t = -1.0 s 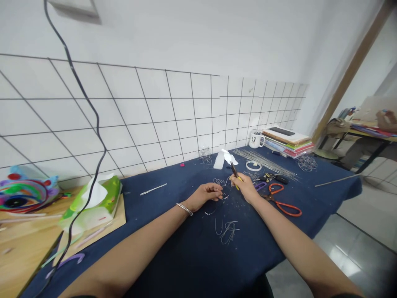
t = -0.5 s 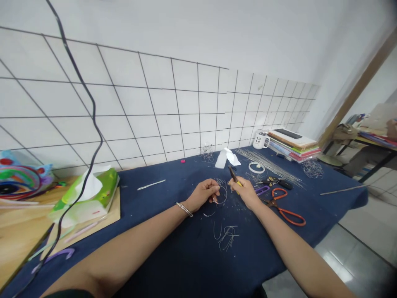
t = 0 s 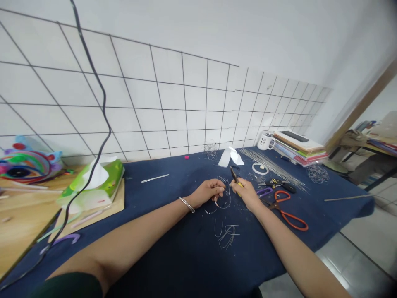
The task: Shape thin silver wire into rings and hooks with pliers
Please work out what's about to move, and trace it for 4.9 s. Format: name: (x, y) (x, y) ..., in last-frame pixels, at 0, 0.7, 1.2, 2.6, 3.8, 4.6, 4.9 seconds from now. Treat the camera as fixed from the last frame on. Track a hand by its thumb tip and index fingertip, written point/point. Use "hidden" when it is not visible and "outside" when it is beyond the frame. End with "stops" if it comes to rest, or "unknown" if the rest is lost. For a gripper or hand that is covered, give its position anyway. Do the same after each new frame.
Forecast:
yellow-handled pliers: (236, 178) (245, 175) (243, 175) (239, 179) (233, 183) stops
thin silver wire ring: (223, 198) (233, 192) (231, 189) (228, 200) (225, 202) (225, 206) (223, 202)
left hand: (224, 189)/(225, 188) (226, 200)/(229, 192) (227, 201)/(230, 200) (225, 194)/(225, 191) (226, 195)/(227, 197) stops
right hand: (234, 184)/(233, 187) (241, 177)/(239, 180) (238, 178)/(237, 180) (237, 183)/(235, 185) (230, 187)/(229, 189) stops

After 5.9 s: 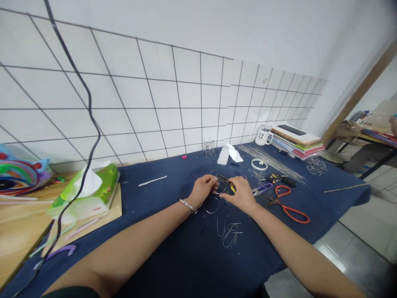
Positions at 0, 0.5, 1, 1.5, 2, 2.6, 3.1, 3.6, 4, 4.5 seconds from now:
yellow-handled pliers: (230, 184) (229, 185) (230, 185) (226, 188) (229, 187) (234, 182) (238, 179) (233, 183) stops
thin silver wire ring: (218, 185) (218, 186) (219, 186) (218, 188) (218, 187) (219, 186) (228, 195) (228, 202) stops
left hand: (217, 179)/(218, 182) (217, 179)/(217, 182) (216, 179)/(217, 183) (214, 183)/(217, 183) (216, 182)/(217, 184) (218, 182)/(218, 186) (229, 193)/(228, 197) stops
right hand: (222, 195)/(228, 183) (222, 194)/(229, 183) (224, 192)/(229, 183) (219, 195)/(227, 185) (224, 193)/(229, 183) (228, 189)/(234, 180) (233, 182)/(237, 177) (232, 190)/(229, 191) stops

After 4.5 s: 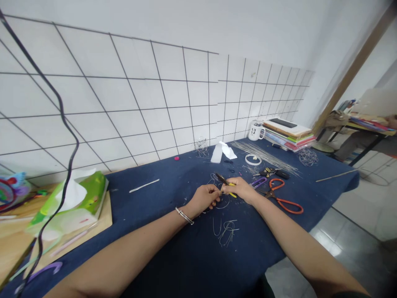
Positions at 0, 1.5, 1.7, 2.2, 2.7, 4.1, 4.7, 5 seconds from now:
yellow-handled pliers: (226, 183) (226, 183) (227, 181) (227, 181) (227, 180) (227, 180) (235, 180) (232, 185)
thin silver wire ring: (222, 199) (222, 200) (222, 202) (222, 201) (221, 201) (218, 201) (215, 192) (214, 192)
left hand: (221, 192)/(220, 197) (218, 194)/(219, 197) (218, 195)/(220, 197) (220, 193)/(220, 196) (220, 193)/(220, 194) (219, 195)/(223, 196) (215, 185)/(218, 186) (214, 185)/(216, 187)
right hand: (225, 189)/(224, 190) (224, 188)/(225, 192) (224, 186)/(225, 190) (224, 186)/(225, 189) (225, 186)/(225, 189) (223, 185)/(224, 189) (233, 185)/(235, 181) (231, 189)/(233, 184)

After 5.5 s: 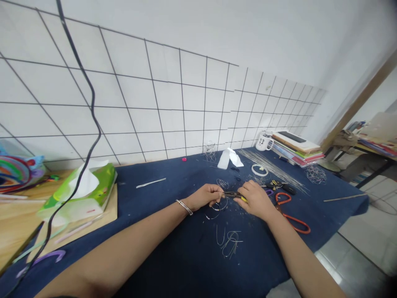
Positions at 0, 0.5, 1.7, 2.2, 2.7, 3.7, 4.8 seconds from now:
yellow-handled pliers: (238, 195) (237, 196) (236, 198) (234, 203) (234, 204) (236, 197) (242, 188)
thin silver wire ring: (220, 201) (219, 201) (217, 203) (212, 209) (212, 209) (219, 198) (220, 199)
left hand: (223, 195)/(224, 197) (223, 194)/(222, 199) (223, 196)/(223, 199) (219, 204)/(221, 207) (219, 206)/(221, 209) (221, 189)/(222, 194) (222, 191)/(223, 195)
right hand: (238, 200)/(240, 195) (237, 200)/(241, 197) (237, 201)/(241, 198) (234, 206)/(239, 204) (235, 207)/(239, 206) (234, 200)/(240, 203) (237, 193)/(239, 193)

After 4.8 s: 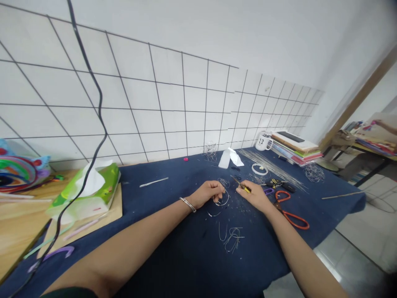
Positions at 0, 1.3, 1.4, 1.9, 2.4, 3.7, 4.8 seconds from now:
yellow-handled pliers: (243, 186) (230, 186) (230, 186) (230, 188) (232, 185) (233, 183) (240, 178)
thin silver wire ring: (221, 197) (222, 203) (222, 203) (221, 202) (222, 201) (222, 198) (218, 188)
left hand: (224, 189)/(224, 193) (224, 190)/(223, 195) (224, 191)/(222, 196) (222, 193)/(220, 198) (223, 191)/(221, 196) (222, 188)/(222, 193) (219, 182)/(219, 187)
right hand: (238, 190)/(240, 191) (229, 192)/(231, 194) (230, 193)/(231, 195) (229, 196)/(230, 197) (229, 192)/(228, 191) (230, 189)/(228, 189) (238, 181)/(237, 183)

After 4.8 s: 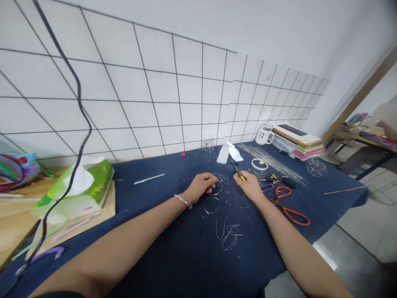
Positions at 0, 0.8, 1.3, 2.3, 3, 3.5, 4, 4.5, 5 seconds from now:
yellow-handled pliers: (239, 174) (226, 179) (233, 179) (234, 180) (230, 184) (230, 185) (233, 183) (236, 179) (235, 183)
thin silver wire ring: (215, 185) (204, 174) (207, 176) (214, 184) (218, 190) (217, 191) (219, 194) (218, 193) (216, 188)
left hand: (217, 179)/(216, 184) (204, 169)/(205, 172) (207, 172)/(208, 174) (214, 178)/(213, 183) (219, 185)/(217, 189) (220, 185)/(218, 190) (222, 188)/(223, 190) (221, 187)/(221, 190) (219, 181)/(219, 185)
right hand: (237, 178)/(236, 179) (226, 184)/(227, 184) (232, 186)/(231, 187) (236, 184)/(235, 184) (232, 187)/(231, 186) (233, 189)/(232, 189) (234, 188)/(233, 189) (234, 182)/(235, 184) (235, 187)/(235, 184)

